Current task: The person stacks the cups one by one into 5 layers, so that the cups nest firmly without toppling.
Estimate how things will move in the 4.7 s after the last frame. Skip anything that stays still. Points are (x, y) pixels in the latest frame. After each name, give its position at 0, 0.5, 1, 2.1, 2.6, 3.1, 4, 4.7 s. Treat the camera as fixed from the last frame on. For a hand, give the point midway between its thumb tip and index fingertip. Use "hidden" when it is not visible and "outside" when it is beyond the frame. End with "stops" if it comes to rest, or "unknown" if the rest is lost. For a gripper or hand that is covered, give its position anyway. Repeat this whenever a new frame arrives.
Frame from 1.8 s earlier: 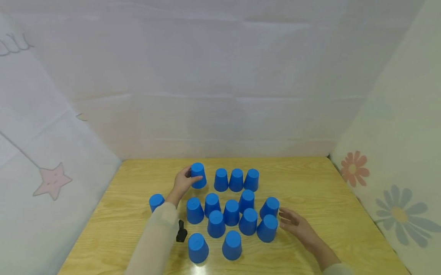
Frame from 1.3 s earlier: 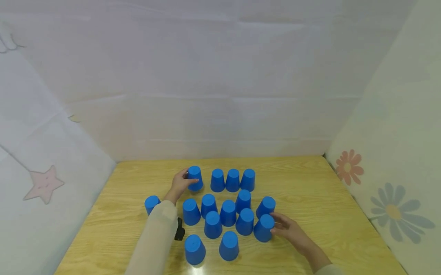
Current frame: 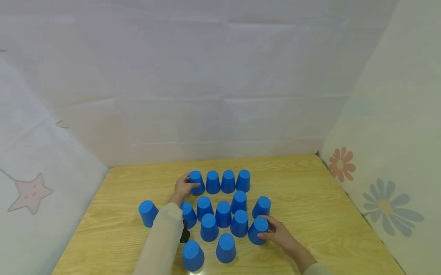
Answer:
blue plastic cup: (258, 230) (258, 231) (259, 231) (259, 231) (260, 231) (265, 228) (269, 198) (273, 180)
left hand: (191, 178) (191, 179) (192, 180) (186, 178) (182, 177) (175, 182) (171, 212) (182, 238)
right hand: (252, 224) (253, 225) (253, 226) (253, 226) (255, 224) (259, 221) (265, 193) (269, 174)

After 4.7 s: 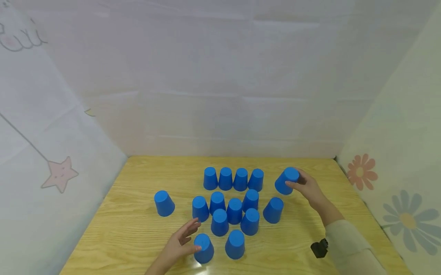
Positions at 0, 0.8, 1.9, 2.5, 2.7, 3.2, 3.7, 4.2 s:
blue plastic cup: (287, 181) (279, 181) (274, 182) stops
left hand: (193, 231) (199, 241) (200, 244) unknown
right hand: (283, 175) (273, 175) (269, 176) (267, 177) (267, 177) (267, 177) (270, 178) (274, 182)

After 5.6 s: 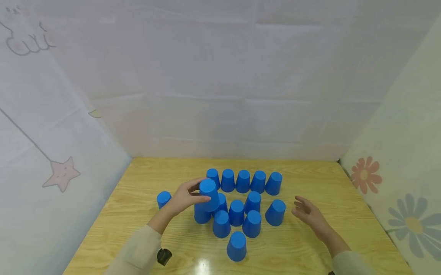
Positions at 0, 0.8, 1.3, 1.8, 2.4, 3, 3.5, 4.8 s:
blue plastic cup: (209, 195) (217, 169) (223, 165) (229, 165) (235, 164) stops
left hand: (204, 188) (214, 162) (217, 158) (226, 158) (230, 158) (231, 159) (231, 159) (220, 158)
right hand: (288, 204) (283, 219) (277, 225) (265, 236) (246, 245) (231, 244) (229, 243) (235, 241)

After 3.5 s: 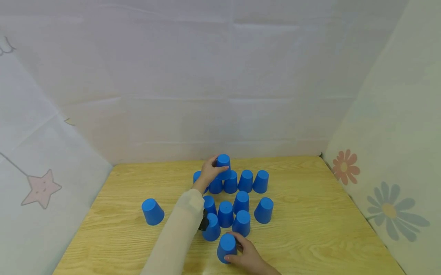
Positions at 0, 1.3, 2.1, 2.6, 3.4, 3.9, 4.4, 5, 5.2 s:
blue plastic cup: (227, 248) (232, 247) (239, 233) (245, 223) (253, 188) (249, 174) (245, 169) (242, 167) (242, 167)
left hand: (218, 160) (207, 160) (195, 177) (195, 195) (201, 213) (205, 217) (207, 218) stops
right hand: (220, 243) (225, 241) (233, 226) (240, 216) (248, 184) (243, 169) (240, 164) stops

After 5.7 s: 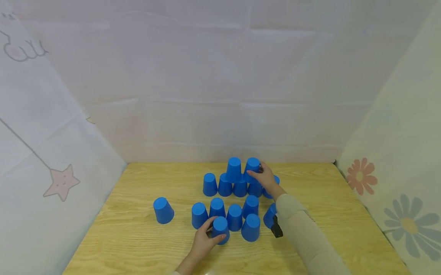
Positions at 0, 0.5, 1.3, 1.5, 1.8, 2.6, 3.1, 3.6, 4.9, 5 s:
blue plastic cup: (220, 230) (221, 230) (219, 231) (219, 227) (221, 222) (217, 191) (216, 179) (212, 172) (215, 170) (216, 170)
left hand: (216, 224) (216, 225) (214, 224) (215, 220) (215, 215) (212, 185) (211, 173) (207, 166) (209, 163) (210, 164)
right hand: (246, 166) (247, 166) (252, 172) (253, 176) (255, 181) (255, 200) (253, 213) (253, 222) (245, 221) (245, 221)

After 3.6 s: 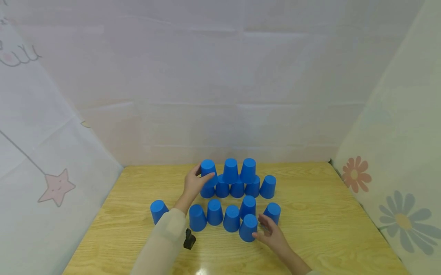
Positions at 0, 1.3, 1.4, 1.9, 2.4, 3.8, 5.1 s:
blue plastic cup: (248, 228) (248, 228) (248, 228) (248, 228) (247, 228) (250, 224) (261, 204)
left hand: (204, 167) (206, 165) (207, 165) (208, 165) (206, 166) (196, 182) (192, 209)
right hand: (251, 223) (243, 222) (243, 222) (242, 222) (242, 221) (244, 218) (256, 199)

